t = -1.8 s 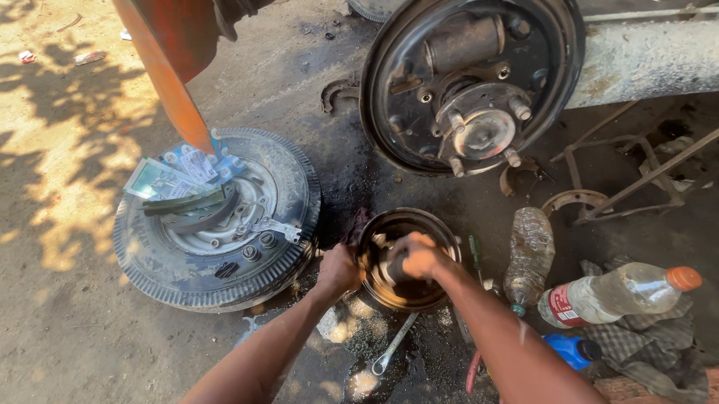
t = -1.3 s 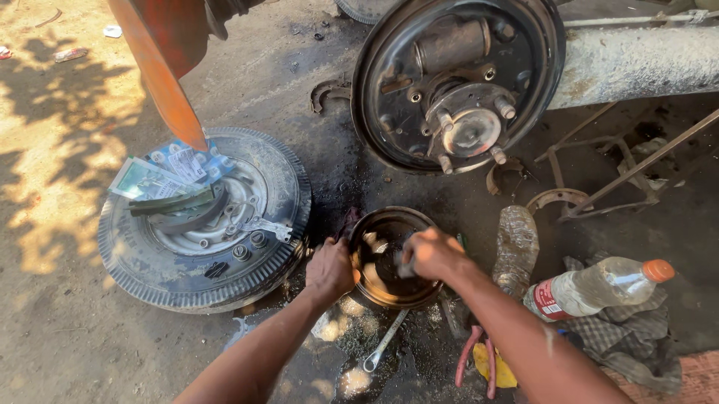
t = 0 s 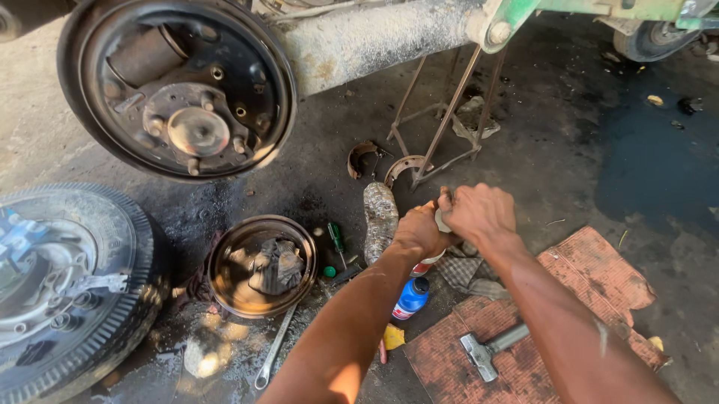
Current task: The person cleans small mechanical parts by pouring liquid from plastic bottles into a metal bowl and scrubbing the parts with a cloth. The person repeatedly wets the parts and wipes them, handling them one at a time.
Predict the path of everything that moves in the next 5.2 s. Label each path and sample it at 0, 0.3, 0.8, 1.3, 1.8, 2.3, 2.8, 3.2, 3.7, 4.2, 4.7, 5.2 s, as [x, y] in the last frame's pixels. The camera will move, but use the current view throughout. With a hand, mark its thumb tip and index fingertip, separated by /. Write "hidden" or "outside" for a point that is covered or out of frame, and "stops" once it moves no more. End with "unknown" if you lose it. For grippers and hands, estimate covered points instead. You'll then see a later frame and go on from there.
clear plastic bottle with red label: [433, 241] [434, 245] [423, 239] [404, 237] [393, 246] [380, 227] [351, 221] [359, 236] [362, 225] [377, 216] [445, 240] [440, 248]
small dirty grey cloth: [279, 267] [279, 267] [279, 267] [279, 267] [279, 267] [288, 266] [283, 277] [279, 283] [284, 268] [284, 265] [272, 276] [269, 281]
left hand: [467, 242]/[437, 211] [459, 249]/[443, 222] [442, 244]/[432, 206] [416, 242]/[396, 207] [371, 214]/[383, 217] [294, 234]/[306, 240] [279, 246]/[266, 247] [291, 260]/[294, 266] [282, 240]/[292, 243] [276, 241]/[281, 242] [268, 246]/[270, 245] [266, 253]/[266, 249]
right hand: [443, 191]/[463, 210] [443, 206]/[461, 216] [440, 217]/[436, 194] [440, 264]/[436, 216] [383, 260]/[384, 220] [362, 233]/[349, 215] [355, 229]/[337, 189] [351, 241]/[344, 200] [346, 230]/[327, 205] [368, 220]/[366, 183] [438, 235]/[458, 216] [437, 225]/[478, 186]

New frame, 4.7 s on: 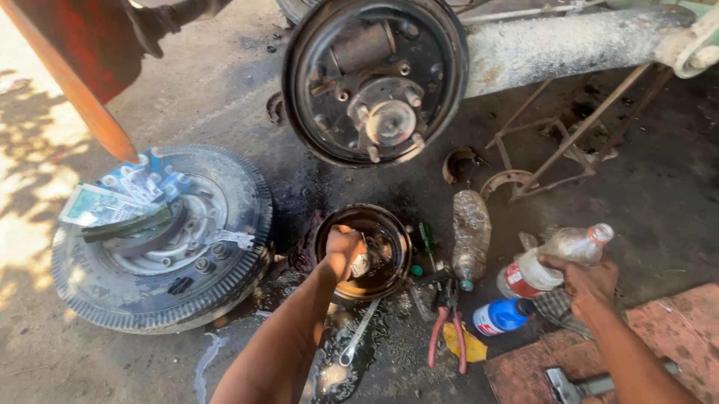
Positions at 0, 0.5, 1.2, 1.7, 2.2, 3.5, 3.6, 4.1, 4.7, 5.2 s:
small dirty grey cloth: [359, 261] [355, 265] [369, 233] [350, 241] [337, 265] [334, 283] [347, 283] [324, 292] [317, 260] [317, 281]
round dark metal bowl (brake drum): [363, 251] [363, 251] [363, 255] [363, 253] [360, 250] [352, 249] [350, 249] [349, 252] [357, 254] [341, 253]
left hand: [358, 232]/[359, 231] [355, 239]/[354, 235] [329, 240]/[326, 235] [324, 251]/[325, 250] [315, 253]/[318, 252] [304, 245]/[309, 259] [306, 250]/[313, 261] [299, 246]/[312, 256] [312, 280]/[308, 282] [297, 246]/[308, 259]
right hand: [543, 257]/[568, 241] [551, 247]/[605, 215] [361, 238]/[365, 219] [340, 241]/[347, 231] [359, 268]/[349, 246] [348, 291]/[338, 285] [355, 286]/[339, 280] [339, 284]/[329, 283] [316, 256]/[319, 246] [319, 277]/[316, 268]

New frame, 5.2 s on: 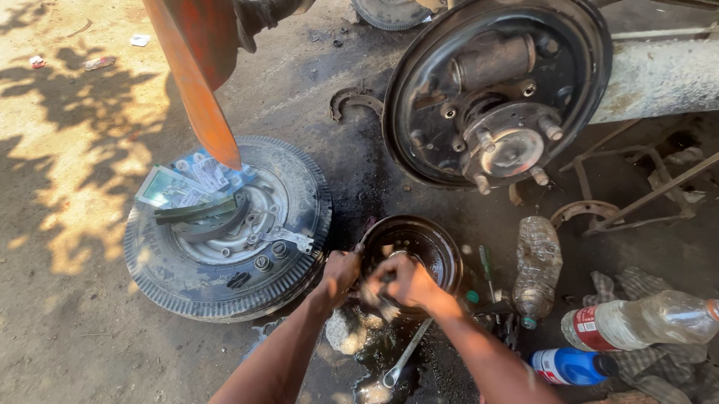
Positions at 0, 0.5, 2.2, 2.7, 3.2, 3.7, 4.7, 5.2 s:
small dirty grey cloth: [379, 292] [379, 289] [378, 241] [419, 233] [398, 241] [401, 242] [394, 240] [387, 252]
left hand: [362, 253]/[372, 267] [350, 256]/[365, 265] [375, 274]/[360, 268] [377, 272]/[367, 265] [375, 275]/[367, 268] [373, 276]/[366, 263] [373, 272]/[353, 263] [367, 268]/[356, 263]
right hand: [379, 287]/[377, 277] [380, 294]/[373, 285] [384, 238]/[376, 236] [413, 238]/[422, 228] [390, 246]/[403, 236] [396, 238]/[401, 235] [394, 251]/[389, 239] [393, 257]/[387, 240]

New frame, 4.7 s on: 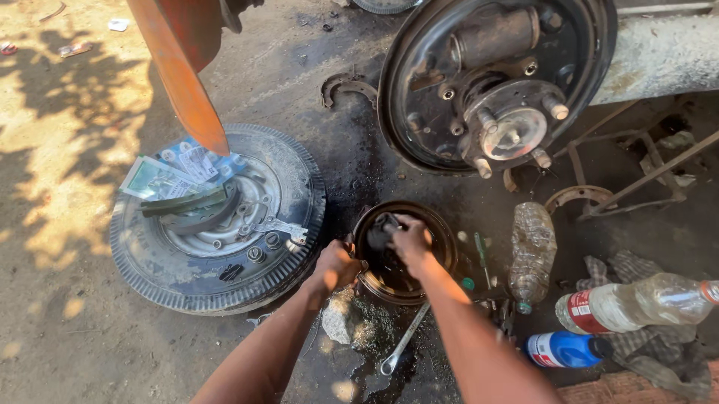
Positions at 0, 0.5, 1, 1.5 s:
small dirty grey cloth: [384, 231] [377, 243] [399, 229] [419, 268]
right hand: [384, 243]/[379, 230] [384, 248]/[377, 231] [421, 236]/[407, 218] [435, 275]/[440, 264]

